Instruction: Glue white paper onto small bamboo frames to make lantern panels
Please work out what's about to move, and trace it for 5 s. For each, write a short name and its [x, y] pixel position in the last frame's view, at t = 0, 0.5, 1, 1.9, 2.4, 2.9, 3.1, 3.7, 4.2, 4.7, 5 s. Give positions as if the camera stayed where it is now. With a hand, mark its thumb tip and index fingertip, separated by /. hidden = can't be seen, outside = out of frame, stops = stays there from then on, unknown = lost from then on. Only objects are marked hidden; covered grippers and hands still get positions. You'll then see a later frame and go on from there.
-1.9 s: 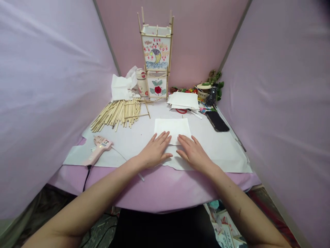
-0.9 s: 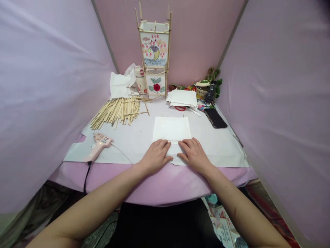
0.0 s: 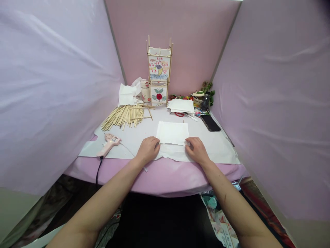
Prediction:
left hand: [159, 145]/[161, 143] [162, 147]/[160, 139] [163, 147]/[159, 142] [168, 139]/[161, 130] unknown
right hand: [188, 145]/[185, 141] [188, 146]/[185, 142] [188, 147]/[185, 142] [188, 147]/[185, 143] [188, 147]/[185, 143] [188, 146]/[185, 143] [188, 146]/[185, 143] [188, 147]/[185, 143] [188, 147]/[185, 143] [180, 145]/[177, 137] [173, 155]/[173, 143]

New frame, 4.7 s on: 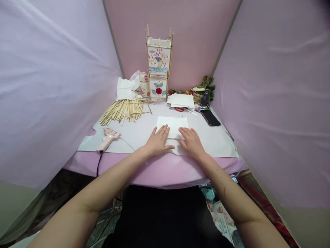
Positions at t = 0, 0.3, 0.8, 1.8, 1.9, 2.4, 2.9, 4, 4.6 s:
white paper sheet: [173, 127] [172, 129] [167, 129] [166, 127] [165, 127] stops
pink hot glue gun: [109, 138] [109, 138] [109, 138] [109, 138] [109, 138] [118, 137] [149, 143] [162, 140] [163, 140]
left hand: [174, 147]/[170, 129] [175, 155]/[171, 135] [167, 155]/[162, 136] [113, 145]/[101, 136] [112, 144]/[103, 136] [115, 141]/[119, 142] [153, 143]/[154, 146] [165, 140]/[163, 148] [166, 141]/[164, 147]
right hand: [181, 140]/[177, 131] [173, 149]/[173, 138] [179, 142]/[174, 135] [176, 134]/[174, 136] [176, 134]/[174, 135] [169, 135]/[168, 135] [166, 131]/[166, 135] [169, 131]/[167, 133] [169, 131]/[167, 133]

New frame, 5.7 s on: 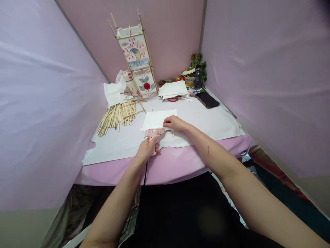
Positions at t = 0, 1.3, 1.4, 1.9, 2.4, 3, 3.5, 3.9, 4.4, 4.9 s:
pink hot glue gun: [154, 137] [147, 137] [147, 137] [141, 138] [141, 138] [138, 138] stops
left hand: [157, 136]/[158, 144] [151, 137]/[150, 144] [150, 137]/[150, 145] [145, 138]/[145, 148] [145, 137]/[145, 146] [140, 140]/[142, 151] [140, 139]/[142, 150] stops

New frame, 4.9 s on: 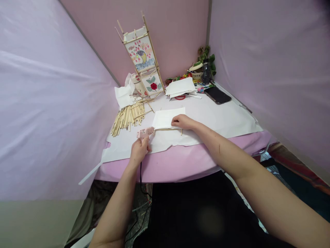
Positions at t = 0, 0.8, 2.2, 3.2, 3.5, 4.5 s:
pink hot glue gun: [145, 136] [116, 144] [117, 147] stops
left hand: [147, 138]/[149, 148] [121, 146]/[117, 147] [166, 135]/[167, 130] [159, 139]/[160, 134] [161, 139]/[160, 130] [174, 143]/[172, 132]
right hand: [172, 125]/[172, 126] [171, 125]/[170, 128] [176, 129]/[174, 127] [184, 129]/[181, 129] [184, 127]/[182, 122] [172, 137]/[169, 132]

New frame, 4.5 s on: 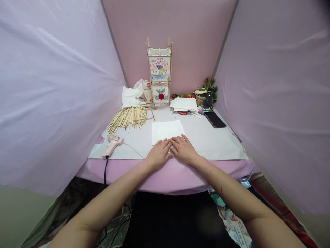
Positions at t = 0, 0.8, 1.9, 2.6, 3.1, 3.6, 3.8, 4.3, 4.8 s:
left hand: [172, 153]/[172, 142] [164, 149]/[162, 142] [146, 142]/[148, 137] [153, 144]/[157, 144] [153, 142]/[156, 143] [158, 145]/[160, 141] [162, 143]/[162, 143] [162, 138]/[161, 141] [162, 138]/[161, 140]
right hand: [172, 147]/[169, 141] [178, 143]/[177, 142] [190, 139]/[188, 135] [187, 141]/[183, 139] [186, 139]/[185, 139] [180, 141]/[177, 138] [177, 139]/[178, 140] [178, 136]/[179, 138] [178, 136]/[178, 138]

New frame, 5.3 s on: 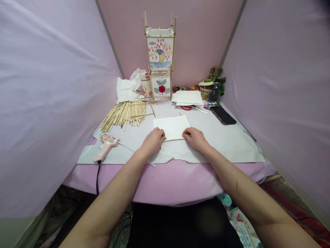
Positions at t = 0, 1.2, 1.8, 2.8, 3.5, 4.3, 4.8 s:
pink hot glue gun: [107, 146] [107, 146] [107, 146] [107, 146] [107, 146] [156, 129] [211, 148]
left hand: [164, 137]/[165, 138] [182, 148]/[180, 139] [182, 148]/[180, 139] [170, 143]/[168, 139] [127, 144]/[115, 135] [154, 141]/[150, 132] [208, 163]/[210, 150]
right hand: [184, 135]/[183, 136] [190, 142]/[183, 139] [190, 142]/[183, 138] [191, 140]/[186, 137] [197, 138]/[190, 131] [185, 144]/[183, 134] [210, 146]/[207, 142]

